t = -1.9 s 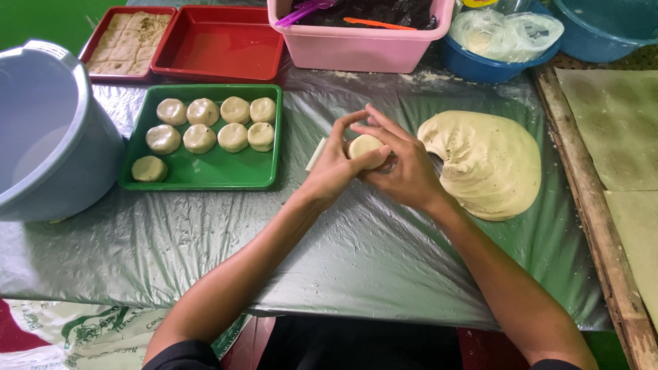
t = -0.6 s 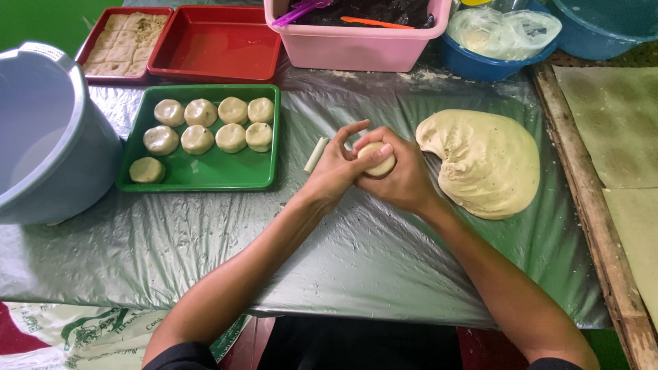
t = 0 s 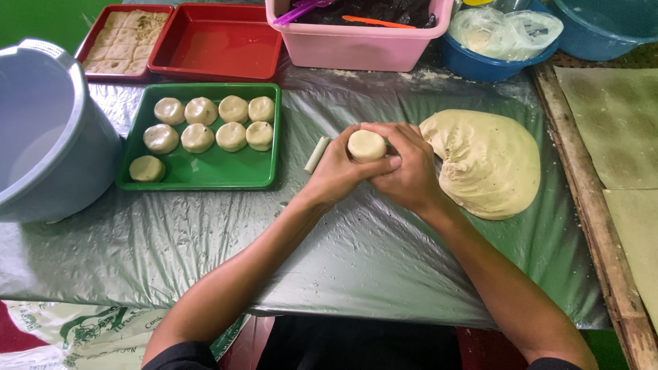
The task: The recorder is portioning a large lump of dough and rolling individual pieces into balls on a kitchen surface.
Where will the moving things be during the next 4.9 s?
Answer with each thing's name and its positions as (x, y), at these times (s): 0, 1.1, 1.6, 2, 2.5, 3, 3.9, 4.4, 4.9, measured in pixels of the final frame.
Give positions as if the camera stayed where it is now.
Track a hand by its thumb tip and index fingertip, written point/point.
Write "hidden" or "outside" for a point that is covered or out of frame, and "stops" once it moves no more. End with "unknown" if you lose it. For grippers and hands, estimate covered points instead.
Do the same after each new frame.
flattened round dough ball: (367, 146) (360, 153) (358, 155) (356, 153) (357, 152) (357, 152) (355, 156) (359, 154) (369, 148)
left hand: (402, 167)/(382, 134) (389, 173)/(376, 149) (388, 177)/(370, 130) (384, 168)/(367, 122) (383, 166)/(366, 122) (382, 166)/(366, 123) (387, 170)/(367, 126) (363, 123)/(353, 109) (368, 131)/(349, 129)
right hand: (368, 158)/(364, 127) (351, 163)/(343, 143) (354, 166)/(348, 150) (355, 165)/(346, 146) (353, 165)/(347, 138) (357, 164)/(349, 141) (353, 171)/(341, 148) (349, 183)/(351, 128) (346, 169)/(356, 131)

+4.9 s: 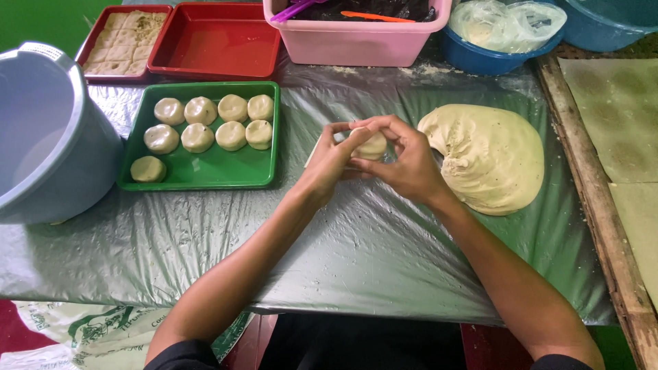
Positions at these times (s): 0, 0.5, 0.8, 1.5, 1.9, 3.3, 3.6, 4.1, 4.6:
flattened round dough ball: (368, 145) (374, 156) (373, 154) (317, 173) (305, 109) (161, 166) (160, 168) (175, 164) (175, 164)
left hand: (366, 127)/(348, 126) (384, 153)/(357, 117) (386, 162)/(355, 117) (340, 179)/(309, 128) (314, 173)/(324, 153) (329, 228)/(323, 228) (346, 234)/(331, 231) (341, 223)/(351, 203) (385, 201)/(390, 164)
right hand: (344, 166)/(355, 127) (346, 172)/(349, 145) (351, 168)/(352, 143) (336, 189)/(306, 165) (308, 133)/(299, 95) (188, 167)/(155, 162) (190, 171)/(152, 157) (320, 143)/(298, 124) (458, 160)/(453, 139)

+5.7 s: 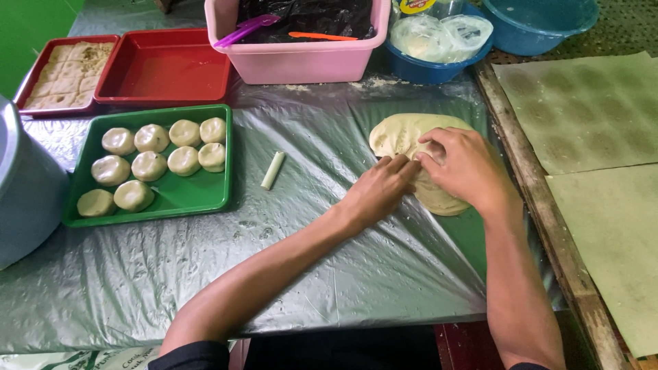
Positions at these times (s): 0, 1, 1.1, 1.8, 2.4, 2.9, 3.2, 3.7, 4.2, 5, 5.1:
small piece of dough: hidden (407, 158) (412, 158) (418, 170) (426, 166) (432, 166) (408, 150) (371, 155) (351, 151) (331, 184) (341, 187)
left hand: (412, 188)/(417, 164) (383, 174)/(389, 134) (390, 189)/(405, 144) (396, 183)/(398, 145) (393, 187)/(399, 160) (393, 185)/(402, 155) (386, 166)/(398, 149) (367, 119)/(395, 121) (382, 140)/(377, 155) (325, 150)/(347, 186) (337, 157)/(357, 184)
right hand: (426, 158)/(424, 146) (405, 171)/(409, 153) (407, 165)/(416, 152) (419, 185)/(408, 160) (418, 179)/(412, 167) (420, 176)/(418, 164) (392, 161)/(389, 136) (366, 169)/(367, 134) (354, 181)/(369, 130) (407, 175)/(404, 160) (405, 191)/(401, 167)

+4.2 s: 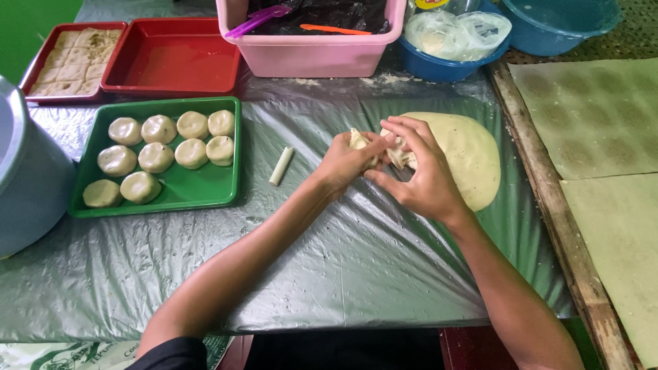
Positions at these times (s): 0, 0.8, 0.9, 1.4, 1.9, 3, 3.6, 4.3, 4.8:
small piece of dough: (361, 145) (339, 178) (350, 181) (371, 199) (369, 199) (345, 183) (342, 183) (324, 173) (325, 173)
left hand: (394, 135)/(388, 150) (334, 143)/(355, 181) (347, 151)/(366, 179) (377, 168)/(388, 196) (376, 170)/(386, 198) (338, 149)/(375, 157) (357, 158)/(362, 164) (348, 149)/(352, 165) (328, 130)/(330, 172)
right hand: (363, 176)/(381, 124) (418, 172)/(414, 157) (414, 188)/(411, 163) (396, 165)/(406, 145) (402, 148)/(405, 148) (368, 177)/(355, 172) (365, 212)/(371, 200) (363, 171)/(362, 164) (349, 183)/(354, 156)

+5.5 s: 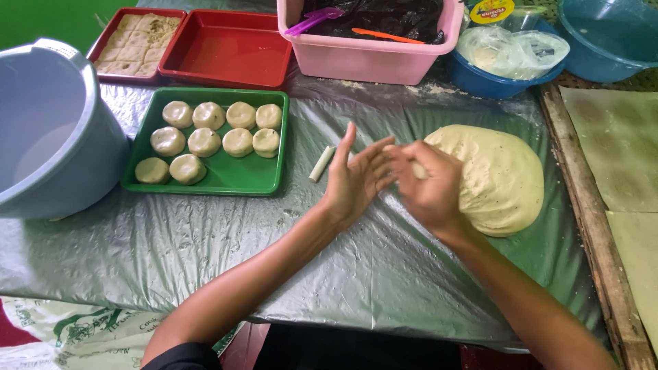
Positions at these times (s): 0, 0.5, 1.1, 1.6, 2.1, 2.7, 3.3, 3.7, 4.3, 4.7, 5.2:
small piece of dough: (419, 170) (375, 178) (380, 190) (385, 191) (385, 193) (383, 192) (366, 174) (359, 171) (378, 189) (439, 178) (378, 189)
left hand: (344, 123)/(395, 137) (356, 135)/(393, 132) (394, 165)/(395, 187) (400, 173)/(400, 192) (400, 176)/(400, 193) (395, 174)/(399, 190) (382, 155)/(386, 155) (391, 152)/(375, 182) (354, 140)/(411, 163) (364, 140)/(406, 151) (360, 155)/(390, 150)
right hand: (388, 154)/(393, 164) (373, 156)/(371, 107) (456, 202)/(451, 174) (453, 191)/(448, 180) (465, 178)/(458, 178) (448, 171)/(436, 161) (395, 166)/(383, 158) (393, 158)/(390, 146) (366, 173)/(369, 155) (421, 144)/(410, 178) (373, 181)/(369, 130)

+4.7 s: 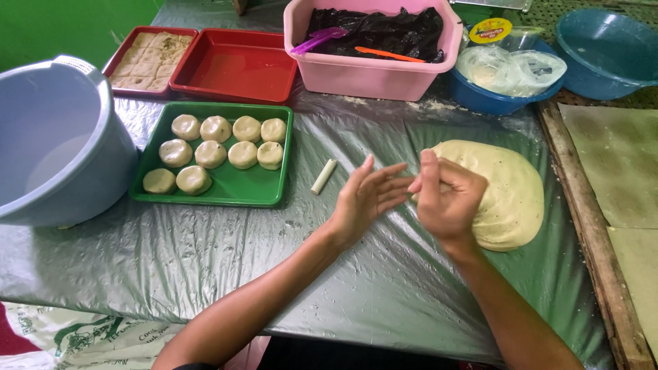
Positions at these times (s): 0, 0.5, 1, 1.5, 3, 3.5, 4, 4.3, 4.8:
small piece of dough: (442, 191) (381, 201) (363, 196) (373, 206) (372, 192) (414, 205) (392, 191) (388, 180) (390, 176)
left hand: (369, 152)/(410, 164) (364, 167)/(393, 162) (334, 146)/(340, 115) (378, 177)/(361, 113) (359, 155)/(339, 121) (434, 235)/(411, 153) (406, 189)/(401, 196) (404, 165)/(411, 195) (375, 143)/(408, 161)
right hand: (425, 158)/(413, 191) (377, 193)/(374, 143) (359, 206)/(364, 144) (393, 186)/(356, 169) (410, 179)/(369, 145) (441, 161)/(417, 128) (423, 185)/(406, 131) (404, 186)/(419, 125) (375, 192)/(388, 158)

